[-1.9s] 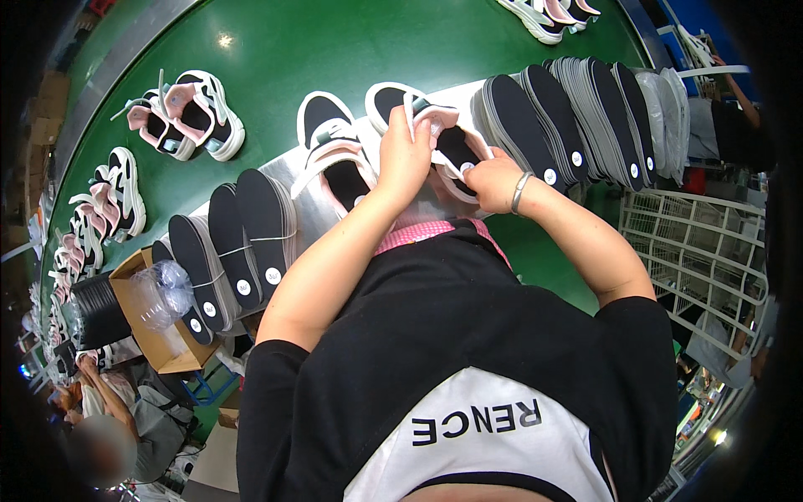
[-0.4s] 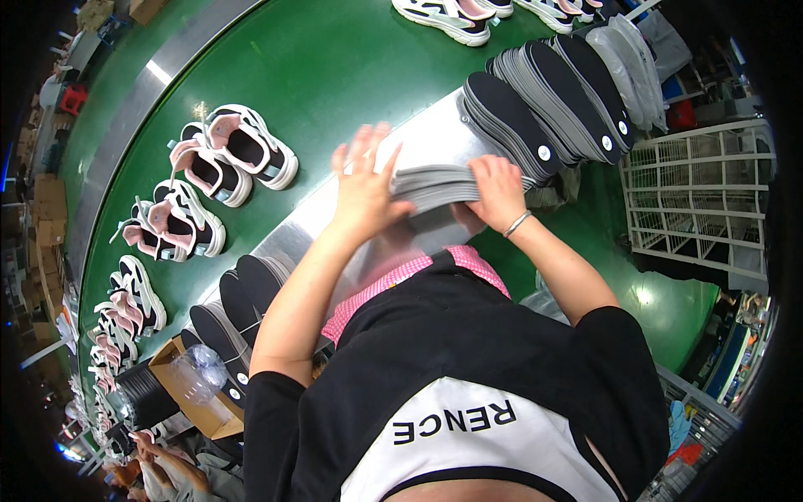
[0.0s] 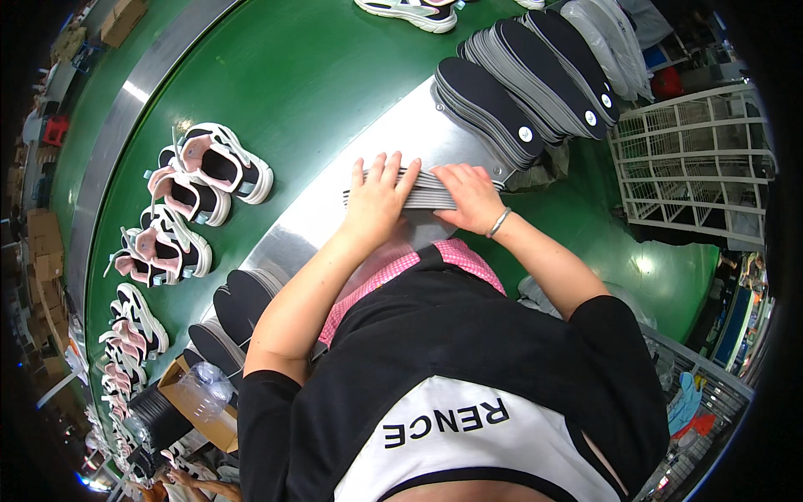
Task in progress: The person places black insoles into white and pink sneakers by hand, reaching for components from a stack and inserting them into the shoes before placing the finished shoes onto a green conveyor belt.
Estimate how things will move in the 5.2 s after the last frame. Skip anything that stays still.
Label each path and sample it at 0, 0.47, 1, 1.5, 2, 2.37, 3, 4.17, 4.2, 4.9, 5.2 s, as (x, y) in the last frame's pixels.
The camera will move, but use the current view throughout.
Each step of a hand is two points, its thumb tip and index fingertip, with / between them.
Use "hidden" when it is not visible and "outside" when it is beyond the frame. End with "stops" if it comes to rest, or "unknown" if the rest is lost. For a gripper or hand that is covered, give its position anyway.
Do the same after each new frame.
stack of black insoles: (424, 191) (438, 185) (471, 140) (476, 140) (475, 137) (478, 136) (486, 127) (498, 107) stops
stack of black insoles: (488, 110) (488, 110) (488, 110) (489, 89) (499, 103) (500, 93) (514, 97) (530, 81) stops
white, black and pink sneaker: (406, 11) (406, 11) (406, 11) (406, 11) (406, 11) (406, 11) (406, 11) outside outside (343, 175) (360, 177)
white, black and pink sneaker: outside outside outside outside outside outside outside outside outside (420, 132) (420, 132)
left hand: (408, 213)/(417, 158) (414, 213)/(421, 168) (400, 193)/(381, 165) (412, 208)/(388, 174) (472, 175)/(476, 137) (470, 177)/(475, 138) (476, 174)/(486, 129) (418, 168)/(400, 147) (417, 167)/(400, 147) (374, 184)/(322, 180) (360, 174)/(324, 162)
right hand: (445, 210)/(441, 168) (453, 206)/(462, 159) (494, 158)/(509, 163) (504, 131)/(510, 94) (502, 121)/(505, 113) (505, 124)/(521, 89) (518, 109)/(533, 101) outside outside (409, 215)/(410, 195) (477, 139)/(479, 119)

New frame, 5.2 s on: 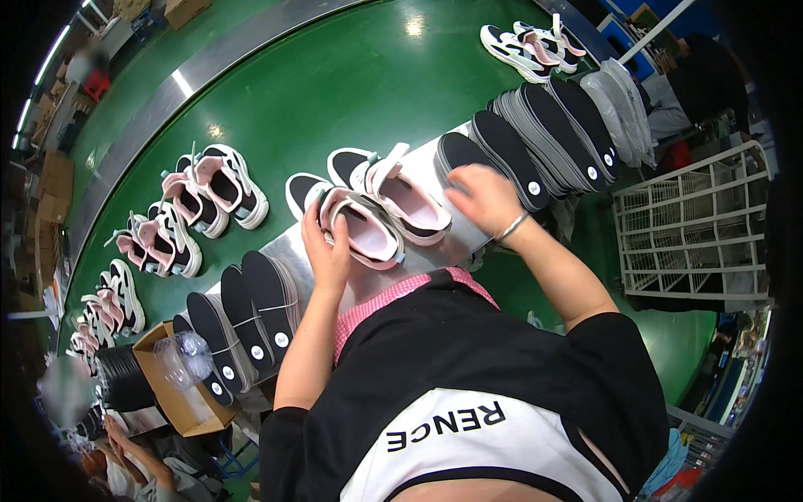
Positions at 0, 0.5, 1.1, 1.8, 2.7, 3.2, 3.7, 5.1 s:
white, black and pink sneaker: (344, 221) (352, 213) (351, 209) (361, 201) (373, 205) (375, 203) (379, 201) (361, 214)
black insole: hidden (489, 169) (375, 218) (390, 208) (404, 203) (389, 195) (393, 193) (372, 224)
left hand: (341, 216)/(314, 201) (342, 192)/(326, 185) (348, 245)/(345, 239) (351, 186)/(336, 180) (370, 203)/(346, 190) (368, 208)/(348, 193) (371, 205)/(358, 190) (344, 215)/(342, 196)
right hand: (449, 199)/(455, 181) (479, 182)/(491, 165) (372, 226)/(375, 219) (414, 211)/(412, 208) (428, 229)/(432, 217) (390, 224)/(400, 222) (411, 221)/(409, 219) (426, 224)/(424, 211)

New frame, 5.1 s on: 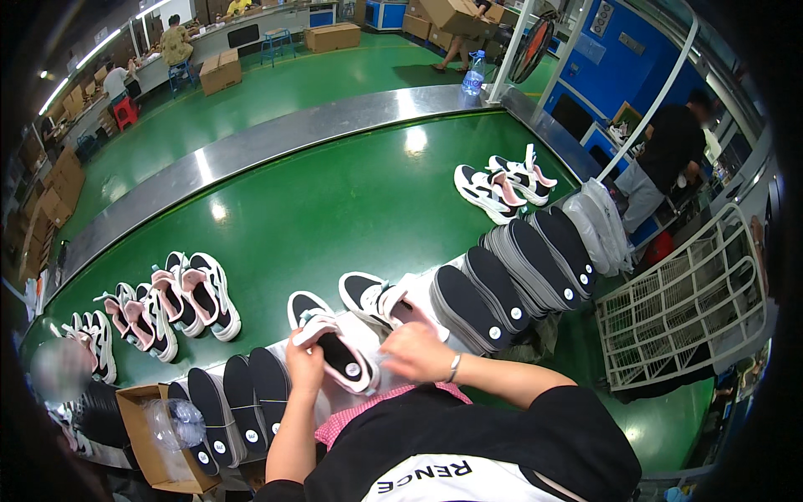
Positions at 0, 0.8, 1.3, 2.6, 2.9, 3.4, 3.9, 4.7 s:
white, black and pink sneaker: (333, 343) (325, 334) (325, 334) (325, 334) (325, 334) (325, 334) (325, 334) (321, 313)
white, black and pink sneaker: (389, 309) (399, 317) (402, 320) (405, 315) (408, 315) (413, 315) (411, 318) (374, 307)
black insole: (341, 355) (339, 347) (339, 347) (339, 347) (339, 347) (339, 347) (339, 347) (330, 325)
black insole: hidden (500, 276) (455, 341) (424, 312) (426, 311) (434, 321) (435, 325) (377, 324)
left hand: (314, 347)/(315, 329) (393, 293)/(380, 283) (402, 302)/(391, 293) (406, 302)/(395, 296) (409, 299)/(399, 292) (404, 307)/(396, 303) (405, 312)/(396, 304) (370, 326)/(344, 316)
right hand: (388, 365)/(387, 353) (499, 295)/(512, 284) (456, 337)/(463, 342) (430, 338)/(429, 336) (442, 335)/(437, 332) (455, 343)/(445, 333) (456, 358)/(451, 343) (395, 360)/(396, 348)

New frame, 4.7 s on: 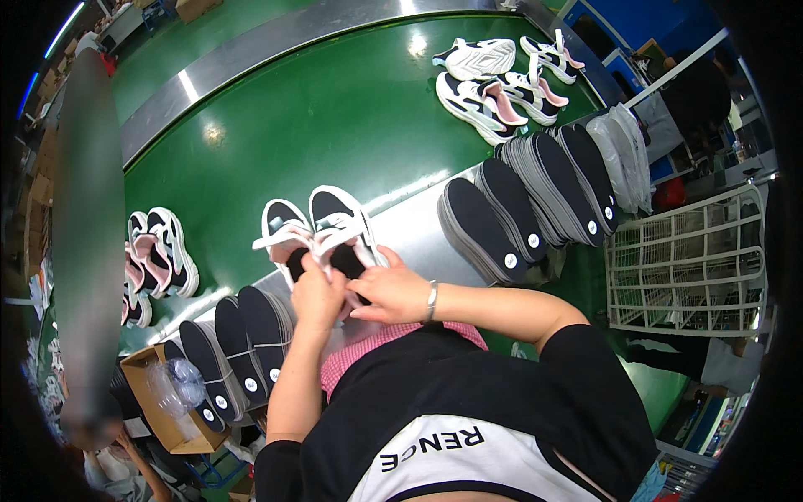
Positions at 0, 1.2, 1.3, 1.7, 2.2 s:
white, black and pink sneaker: (292, 245) (212, 202) stops
white, black and pink sneaker: (346, 238) (253, 176) stops
black insole: (299, 262) hidden hidden (205, 206) (205, 206)
black insole: (348, 261) (250, 178) stops
white, black and pink sneaker: (527, 94) (527, 94) (515, 83) (518, 86) (476, 76)
white, black and pink sneaker: (478, 58) (529, 52) (514, 50) stops
left hand: (336, 267)/(307, 256) (382, 249)/(368, 231) (381, 247)/(367, 231) (390, 236)/(374, 222) (395, 232)/(378, 219)
right hand: (364, 312)/(367, 295) (562, 71)/(569, 73) (559, 75)/(564, 76) (542, 100)/(536, 99) (491, 92)/(484, 86)

